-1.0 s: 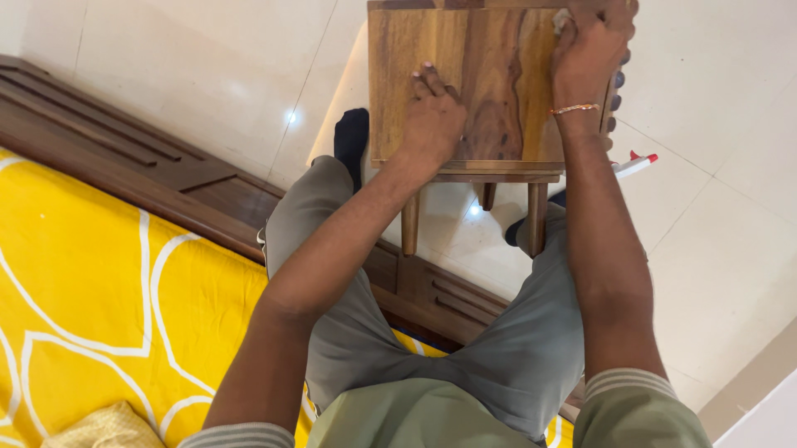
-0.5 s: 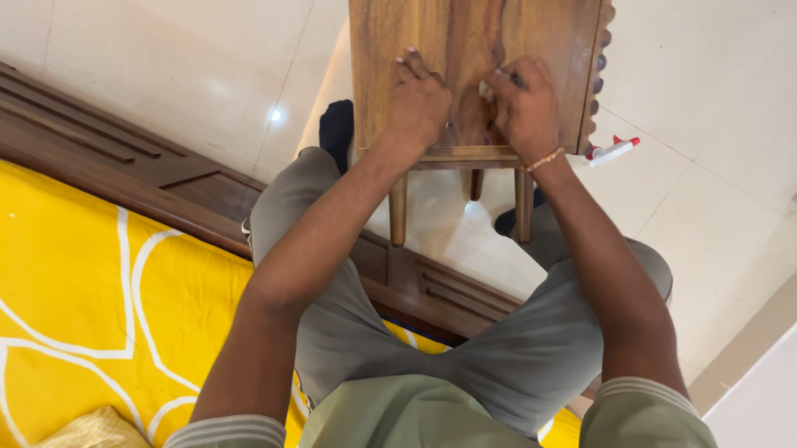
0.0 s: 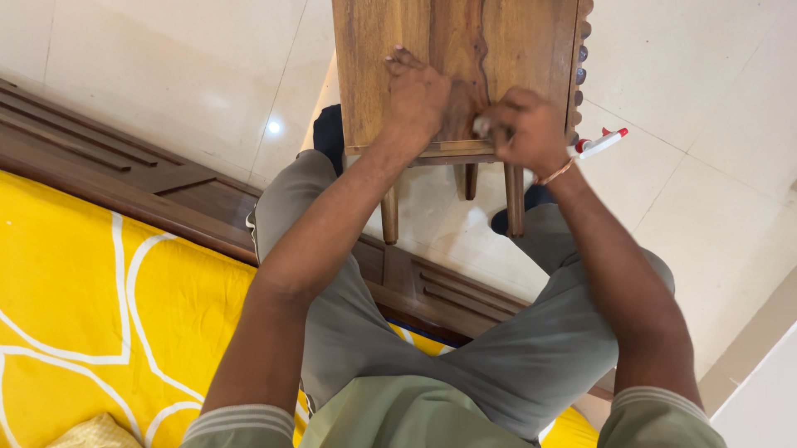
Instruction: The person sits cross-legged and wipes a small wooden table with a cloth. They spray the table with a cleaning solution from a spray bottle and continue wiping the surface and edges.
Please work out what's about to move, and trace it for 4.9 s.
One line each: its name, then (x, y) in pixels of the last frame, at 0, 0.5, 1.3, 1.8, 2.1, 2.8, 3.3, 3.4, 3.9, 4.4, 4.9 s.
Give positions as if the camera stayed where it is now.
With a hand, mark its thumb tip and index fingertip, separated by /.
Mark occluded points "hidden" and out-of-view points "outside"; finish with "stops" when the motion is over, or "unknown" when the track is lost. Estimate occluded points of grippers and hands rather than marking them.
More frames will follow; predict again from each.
small crumpled grey cloth: (484, 126) (545, 1) (492, 111) (530, 51) (557, 17) (555, 86) (505, 134) (482, 139) (440, 129) (452, 23) (427, 7)
left hand: (422, 97)/(415, 61) (429, 116)/(414, 73) (415, 107)/(412, 72) (418, 101)/(417, 81) (420, 113)/(418, 90) (434, 118)/(418, 76) (431, 107)/(425, 89) (433, 102)/(422, 90) (413, 98)/(411, 90) (384, 85)/(373, 55) (382, 73)/(371, 38)
right hand: (498, 123)/(487, 115) (557, 11)/outside (508, 117)/(494, 108) (549, 57)/(538, 40) (567, 32)/(557, 8) (562, 93)/(559, 81) (511, 145)/(503, 127) (492, 149)/(482, 135) (450, 133)/(436, 125) (469, 30)/(454, 15) (443, 13)/outside

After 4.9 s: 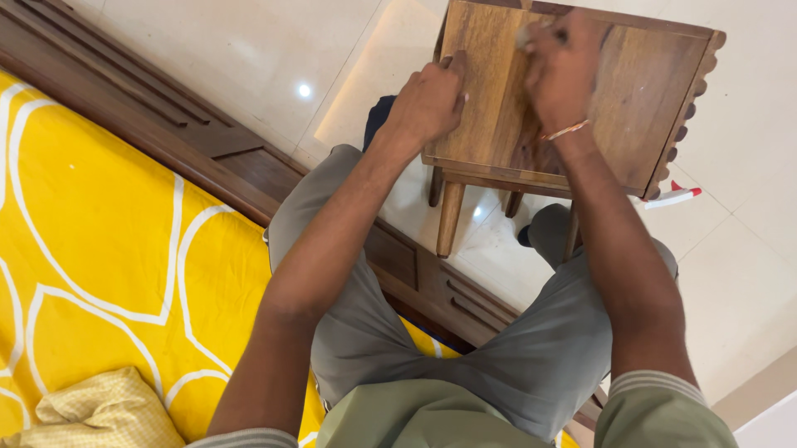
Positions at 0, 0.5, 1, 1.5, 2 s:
small crumpled grey cloth: (528, 36) (465, 145) (478, 95) (504, 16) (449, 51)
left hand: (459, 98)/(456, 55) (450, 97)/(443, 74) (451, 93)/(449, 58) (433, 111)/(434, 64) (433, 91)/(426, 63)
right hand: (543, 46)/(531, 26) (479, 163)/(458, 149) (494, 112)/(476, 90) (523, 23)/(509, 7) (456, 69)/(441, 51)

